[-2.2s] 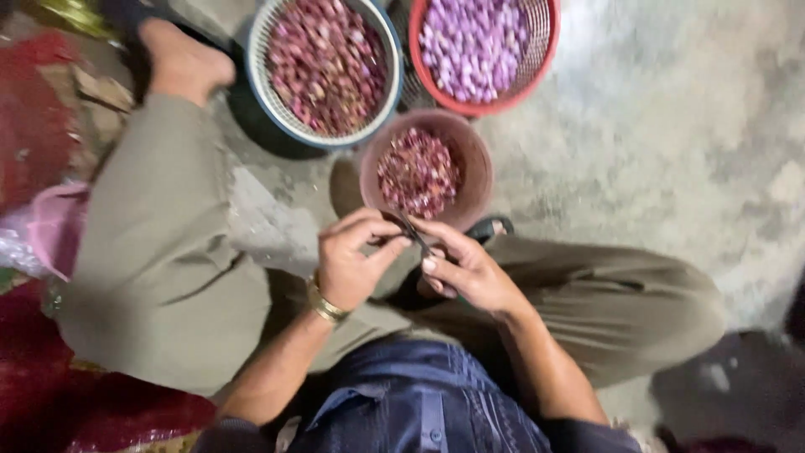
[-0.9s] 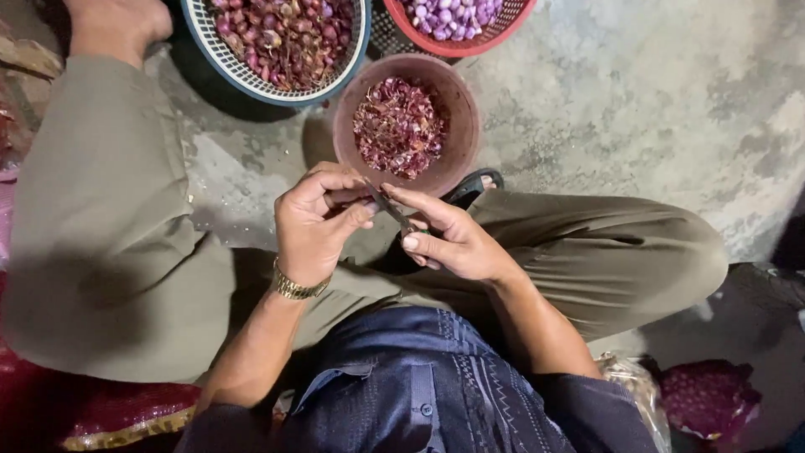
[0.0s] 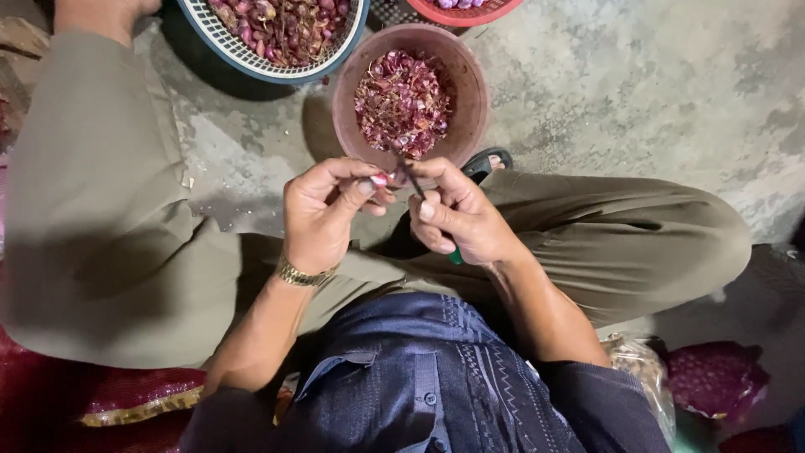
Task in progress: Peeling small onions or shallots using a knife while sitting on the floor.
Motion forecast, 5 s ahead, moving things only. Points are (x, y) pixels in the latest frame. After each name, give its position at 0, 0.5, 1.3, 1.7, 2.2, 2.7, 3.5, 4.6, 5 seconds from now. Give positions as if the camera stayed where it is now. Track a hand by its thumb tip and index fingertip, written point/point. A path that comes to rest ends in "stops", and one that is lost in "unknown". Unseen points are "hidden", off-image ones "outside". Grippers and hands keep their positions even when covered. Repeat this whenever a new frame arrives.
left hand: (369, 181)/(372, 171) (378, 191)/(364, 175) (376, 184)/(371, 165) (378, 184)/(365, 168) (379, 186)/(368, 167) (380, 185)/(371, 168) (372, 181)/(373, 167) (359, 177)/(359, 163) (362, 178)/(353, 166)
right hand: (423, 206)/(406, 164) (415, 223)/(392, 175) (423, 214)/(402, 162) (415, 232)/(392, 172) (418, 216)/(397, 167) (418, 228)/(398, 155) (422, 215)/(402, 157) stops

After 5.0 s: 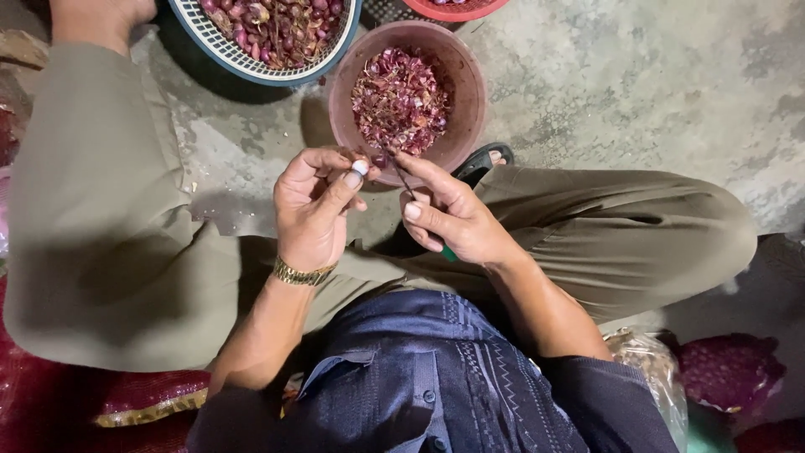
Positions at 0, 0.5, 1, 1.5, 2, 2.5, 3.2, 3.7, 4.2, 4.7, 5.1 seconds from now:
green-handled knife: (413, 196) (403, 202) (400, 202) (409, 198) (423, 163) (453, 159) (395, 157) (401, 185) (393, 210) (397, 206) (410, 195)
small pale purple shallot: (361, 167) (369, 177) (366, 176) (365, 169) (359, 124) hidden hidden hidden hidden hidden hidden
small purple shallot: hidden hidden hidden hidden hidden hidden hidden (351, 180) (358, 194) (370, 192) (357, 175)
left hand: (354, 177)/(345, 166) (373, 186)/(354, 176) (368, 182)/(355, 175) (354, 174)/(357, 162) (350, 120)/(357, 112) outside (292, 11)/outside (349, 182)/(343, 159) (366, 195)/(354, 181) (375, 200)/(362, 193) (347, 179)/(352, 163)
right hand: (412, 208)/(397, 150) (405, 218)/(381, 165) (403, 223)/(381, 165) (412, 212)/(390, 157) (420, 158)/(413, 111) (420, 168)/(415, 167) (404, 181)/(398, 118) (403, 193)/(380, 152) (402, 225)/(375, 179) (404, 215)/(376, 175) (415, 206)/(390, 159)

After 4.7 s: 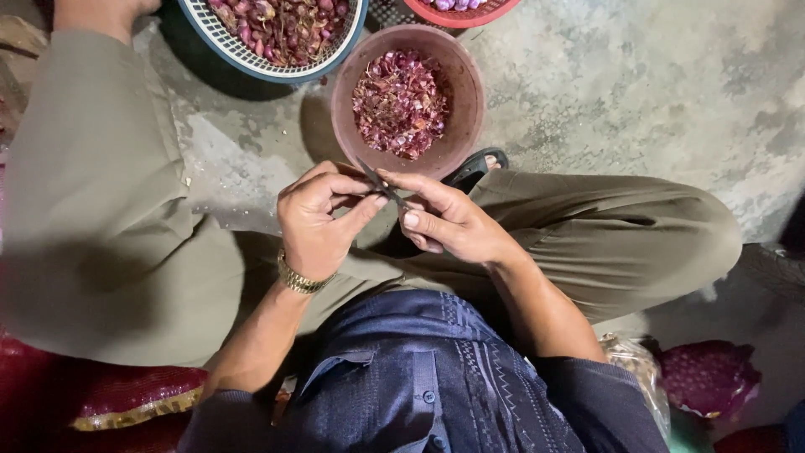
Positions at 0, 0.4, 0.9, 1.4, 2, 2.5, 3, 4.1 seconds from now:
green-handled knife: (402, 205) (416, 195) (400, 210) (410, 204) (405, 205) (410, 206) (413, 198) (404, 205)
small purple shallot: (376, 191) (363, 174) (366, 183) (377, 186) stops
left hand: (380, 199)/(367, 192) (353, 177)/(358, 162) (366, 189)/(353, 184) (374, 194)/(369, 182) (371, 189)/(365, 174) (377, 194)/(366, 175) (375, 191)/(371, 171) (378, 193)/(359, 184)
right hand: (409, 215)/(382, 174) (421, 206)/(397, 158) (411, 229)/(385, 177) (417, 217)/(394, 168) (412, 231)/(386, 171) (416, 218)/(389, 173) (418, 211)/(395, 164) (410, 222)/(386, 172)

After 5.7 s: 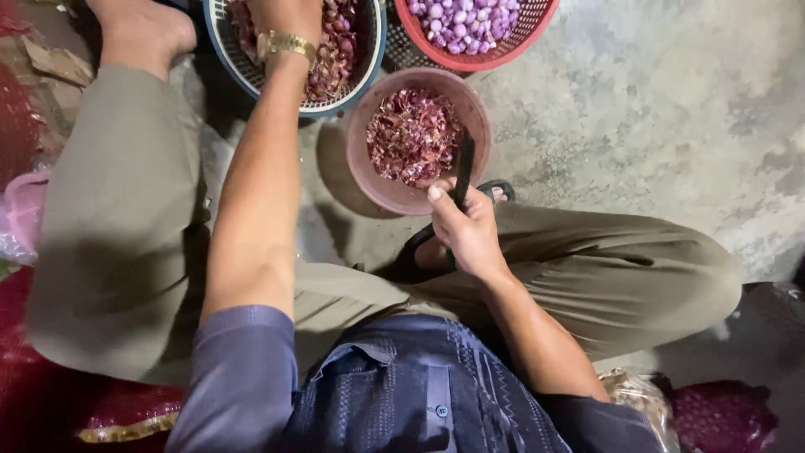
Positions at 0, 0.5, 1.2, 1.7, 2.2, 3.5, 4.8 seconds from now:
green-handled knife: (460, 195) (432, 197) (428, 207) (413, 233) (419, 231) stops
plump purple shallot: hidden hidden (375, 139) (378, 210) (382, 208) (383, 218) (383, 216)
right hand: (436, 191)/(426, 192) (419, 202)/(424, 153) (432, 209)/(421, 161) (413, 245)/(391, 198) (427, 241)/(406, 198) (428, 241)/(408, 197) (421, 245)/(404, 200)

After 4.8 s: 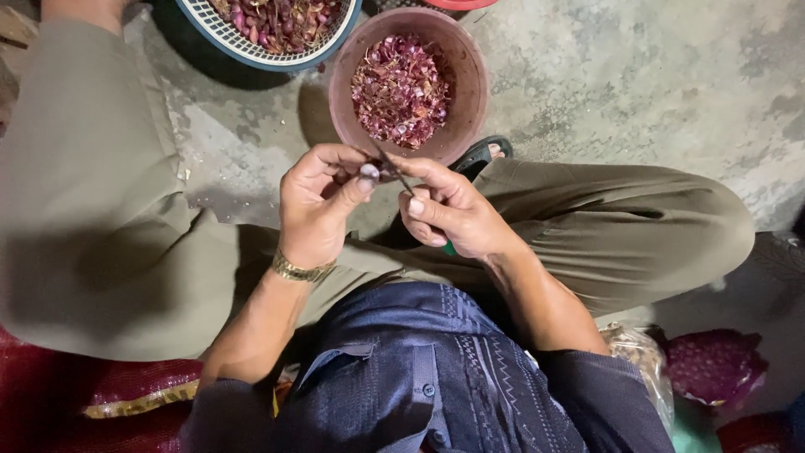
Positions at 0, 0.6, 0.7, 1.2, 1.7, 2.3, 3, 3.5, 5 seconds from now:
left hand: (373, 181)/(362, 159) (361, 173)/(348, 155) (367, 178)/(352, 160) (361, 171)/(354, 153) (374, 185)/(367, 152) (361, 180)/(366, 154) (350, 173)/(356, 159) (378, 187)/(364, 162) (378, 183)/(354, 168)
right hand: (411, 202)/(390, 154) (411, 214)/(386, 145) (407, 216)/(384, 150) (415, 201)/(391, 146) (416, 213)/(388, 151) (421, 200)/(401, 145) (423, 197)/(403, 141) (418, 207)/(393, 151) (406, 220)/(381, 157)

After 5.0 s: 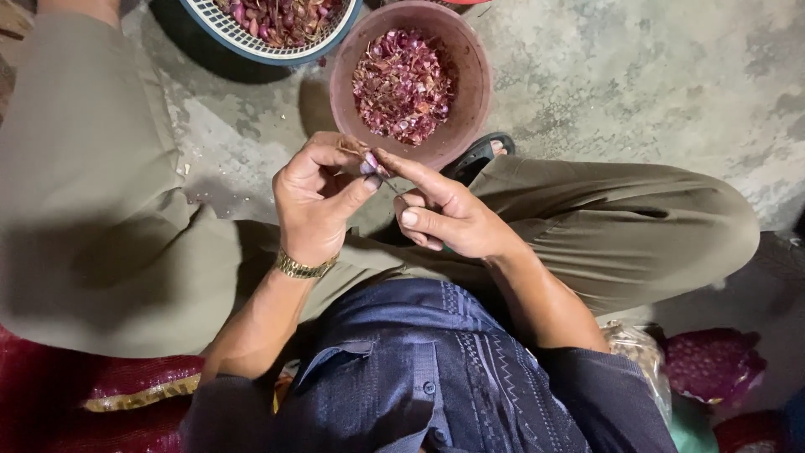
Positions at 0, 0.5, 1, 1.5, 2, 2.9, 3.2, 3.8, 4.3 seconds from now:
green-handled knife: (400, 195) (412, 188) (415, 184) (399, 194) (407, 189) (399, 192) (407, 190) (406, 194) (401, 193)
left hand: (378, 180)/(353, 165) (375, 180)/(357, 152) (365, 170)/(363, 144) (374, 180)/(355, 158) (380, 185)/(359, 165) (379, 186)/(352, 168) (381, 182)/(356, 164) (374, 182)/(353, 166) (373, 181)/(354, 163)
right hand: (406, 217)/(381, 153) (412, 200)/(389, 146) (414, 194)/(393, 142) (408, 215)/(383, 154) (410, 204)/(384, 153) (408, 214)/(380, 158) (412, 204)/(386, 156) (411, 210)/(384, 159) (407, 212)/(379, 162)

